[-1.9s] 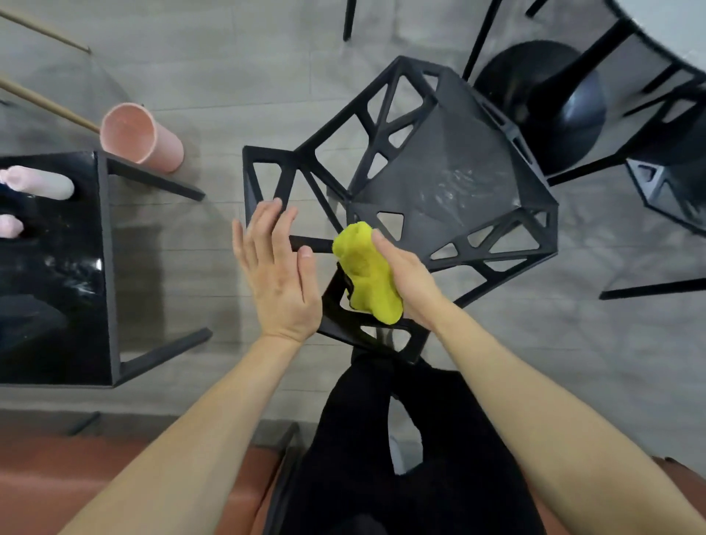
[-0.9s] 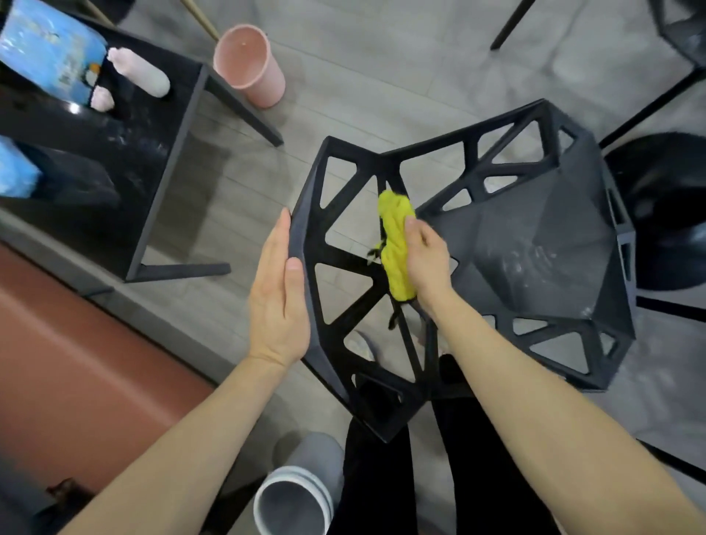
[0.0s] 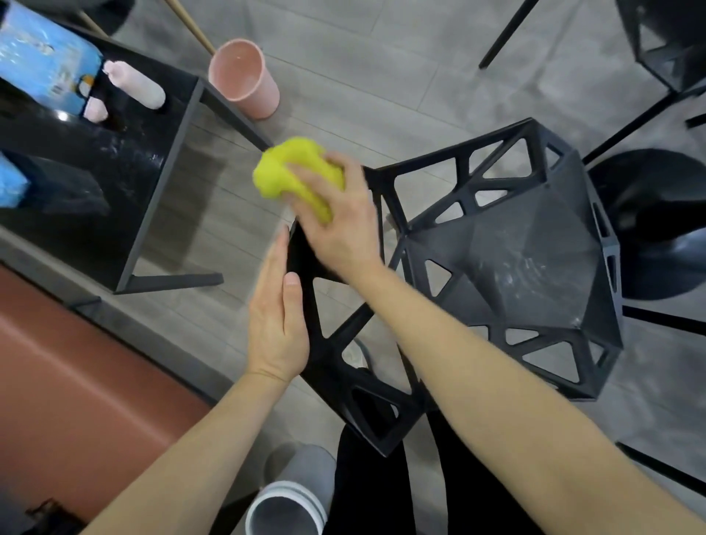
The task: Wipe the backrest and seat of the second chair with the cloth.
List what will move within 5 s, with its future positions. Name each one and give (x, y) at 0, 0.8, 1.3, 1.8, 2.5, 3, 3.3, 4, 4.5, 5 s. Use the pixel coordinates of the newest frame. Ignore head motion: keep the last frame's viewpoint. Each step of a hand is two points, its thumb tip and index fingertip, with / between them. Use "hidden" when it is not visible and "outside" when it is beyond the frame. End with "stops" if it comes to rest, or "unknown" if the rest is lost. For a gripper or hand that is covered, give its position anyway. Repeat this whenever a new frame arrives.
yellow cloth: (296, 176) (384, 234) (382, 174) (382, 182) (381, 291) (340, 329) (364, 357) (410, 469) (407, 343) (440, 381)
black geometric lattice chair: (458, 268) (464, 253) (463, 250) (464, 250) (459, 270) (454, 295) (450, 311) (460, 351) (462, 330) (472, 327)
left hand: (289, 272)/(284, 230) (279, 233)/(302, 234) (281, 232)/(300, 249) (291, 231)/(303, 239) (282, 233)/(294, 238) (280, 233)/(295, 244) (286, 228)/(298, 233) (292, 313)/(290, 288) (287, 326)/(272, 292) (284, 325)/(270, 291)
right hand: (288, 193)/(290, 167) (376, 249)/(374, 228) (380, 182)/(385, 164) (377, 203)/(378, 178) (375, 290)/(377, 279) (339, 353)/(333, 326) (368, 371)/(367, 348) (412, 484)/(400, 460) (407, 364)/(404, 340) (439, 388)/(437, 367)

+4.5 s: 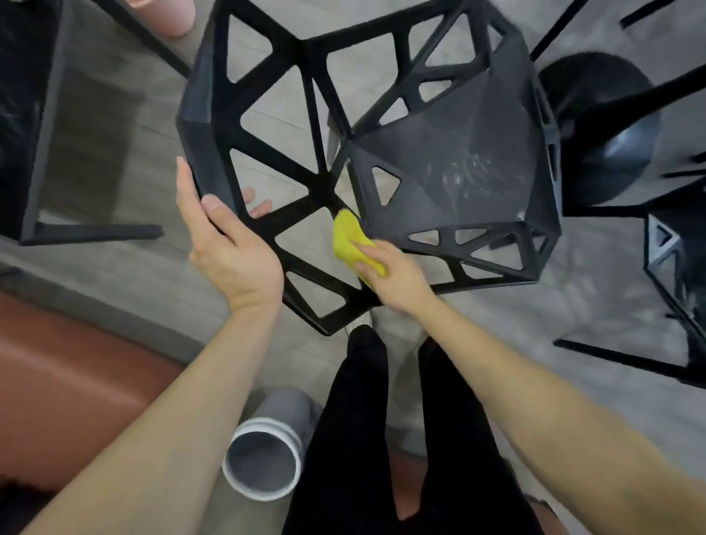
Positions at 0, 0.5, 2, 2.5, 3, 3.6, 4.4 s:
yellow cloth: (354, 244) (390, 279) (548, 355) (518, 431) (469, 390) (465, 421) (442, 226)
black geometric lattice chair: (392, 171) (404, 170) (460, 311) (422, 396) (400, 400) (400, 400) (370, 285)
left hand: (200, 206)/(178, 170) (196, 205)/(176, 170) (479, 312)/(462, 317) (401, 378)/(394, 374) (380, 375)/(376, 362) (483, 414)/(484, 412) (369, 214)/(366, 217)
right hand: (355, 264)/(352, 244) (389, 285)/(387, 267) (552, 347)/(556, 338) (527, 430)/(526, 420) (477, 391)/(472, 378) (472, 433)/(483, 396) (438, 223)/(452, 206)

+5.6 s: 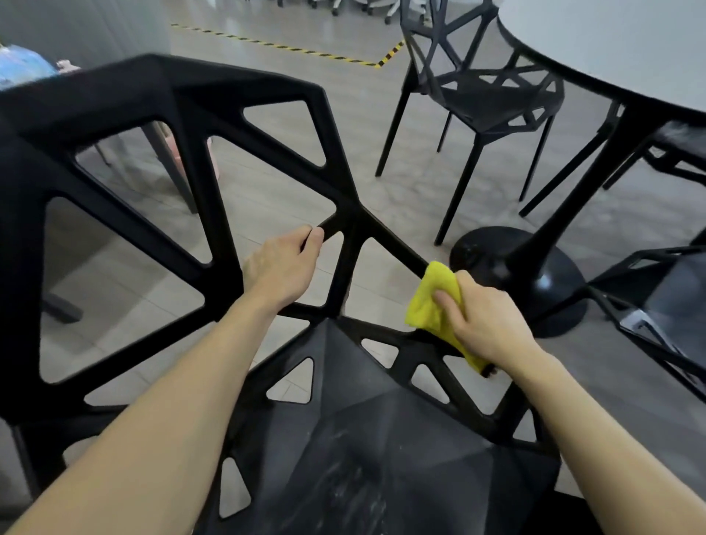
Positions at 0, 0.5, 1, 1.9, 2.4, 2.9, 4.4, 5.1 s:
yellow cloth: (441, 311) (505, 366) (507, 368) (571, 361) (416, 399) (432, 283) (330, 335) (394, 342)
black geometric lattice chair: (300, 353) (301, 352) (311, 359) (312, 362) (293, 399) (303, 371) (279, 373) (283, 372)
left hand: (313, 226)/(308, 254) (314, 225)/(309, 250) (412, 324)/(387, 291) (447, 349)/(427, 314) (429, 402)/(409, 384) (299, 286)/(281, 236) (217, 305)/(198, 307) (214, 306)/(197, 309)
right hand: (436, 289)/(456, 294) (501, 343)/(522, 356) (504, 350)/(508, 350) (567, 335)/(585, 345) (446, 393)/(408, 397) (442, 314)/(438, 270) (349, 367)/(325, 332) (398, 362)/(386, 337)

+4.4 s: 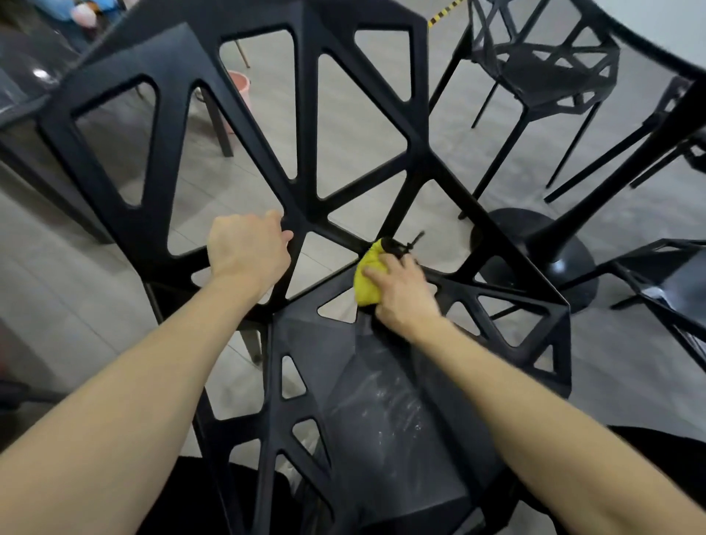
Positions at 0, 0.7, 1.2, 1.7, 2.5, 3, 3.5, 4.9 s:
yellow cloth: (373, 274) (432, 286) (415, 290) (360, 280) (283, 318) (283, 330) (291, 306) (335, 231)
black geometric lattice chair: (336, 292) (339, 292) (340, 289) (333, 292) (352, 299) (343, 303) (342, 303) (339, 295)
left hand: (287, 226)/(267, 226) (283, 226)/(266, 227) (283, 226)/(266, 227) (283, 226)/(264, 226) (218, 294)/(239, 257) (219, 288)/(238, 256) (220, 291)/(238, 250) (225, 298)/(227, 229)
right hand: (387, 303)/(368, 270) (432, 304)/(425, 280) (413, 307)/(415, 282) (353, 298)/(366, 283) (274, 327)/(285, 314) (287, 338)/(294, 335) (292, 305)/(304, 295) (349, 255)/(335, 233)

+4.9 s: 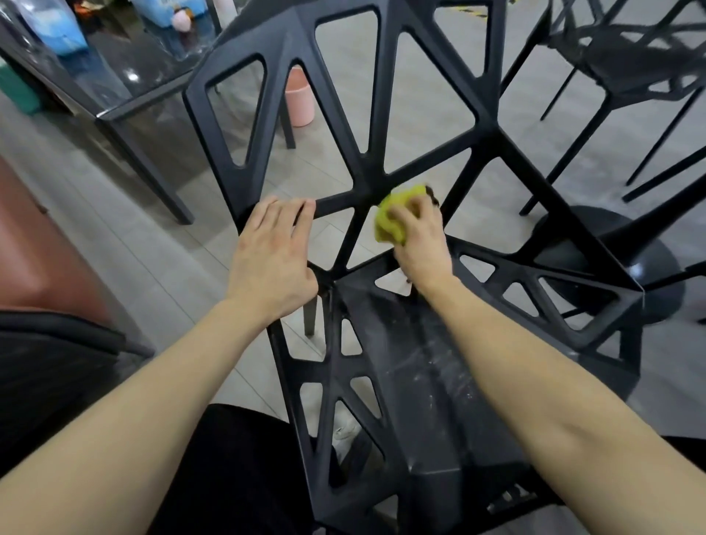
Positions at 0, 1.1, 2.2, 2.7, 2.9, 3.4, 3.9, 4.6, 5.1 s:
yellow cloth: (397, 214) (338, 264) (329, 293) (308, 293) (333, 314) (334, 360) (320, 380) (357, 405) (356, 348)
black geometric lattice chair: (403, 270) (410, 256) (411, 254) (409, 249) (411, 251) (408, 254) stops
left hand: (299, 265)/(303, 204) (287, 258)/(297, 224) (264, 261)/(261, 229) (268, 261)/(263, 227) (269, 259)/(264, 228) (269, 258)/(266, 226) (270, 249)/(267, 218) (276, 289)/(272, 258) (275, 288)/(270, 254)
right hand: (409, 238)/(397, 216) (340, 268)/(340, 263) (331, 290)/(334, 283) (314, 295)/(314, 279) (335, 301)/(332, 290) (335, 362)/(324, 344) (320, 377)/(310, 356) (373, 417)/(349, 394) (360, 339)/(352, 321)

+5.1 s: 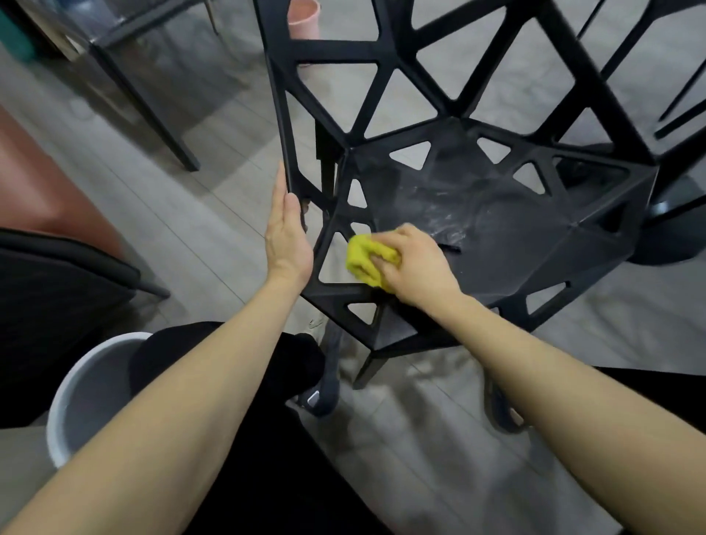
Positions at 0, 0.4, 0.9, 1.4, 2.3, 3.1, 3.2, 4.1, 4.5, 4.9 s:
yellow cloth: (371, 261) (338, 237) (379, 312) (377, 318) (515, 281) (423, 280) (409, 286) (475, 185) (413, 218) (388, 297)
black geometric lattice chair: (427, 161) (424, 160) (426, 164) (426, 170) (440, 170) (434, 160) (433, 159) (426, 169) (422, 165) (418, 176)
left hand: (287, 195)/(281, 160) (289, 196)/(283, 165) (290, 192)/(285, 158) (294, 190)/(282, 162) (313, 287)/(281, 270) (355, 255)/(326, 275) (350, 254)/(325, 272) (357, 269)/(332, 280) (325, 217)/(305, 226) (333, 235)/(295, 240)
right hand: (374, 252)/(366, 235) (337, 227)/(336, 211) (388, 326)/(372, 303) (339, 340)/(362, 317) (499, 272)/(501, 251) (397, 296)/(396, 268) (393, 301)/(381, 276) (468, 196)/(467, 167) (420, 222)/(404, 195) (390, 308)/(365, 280)

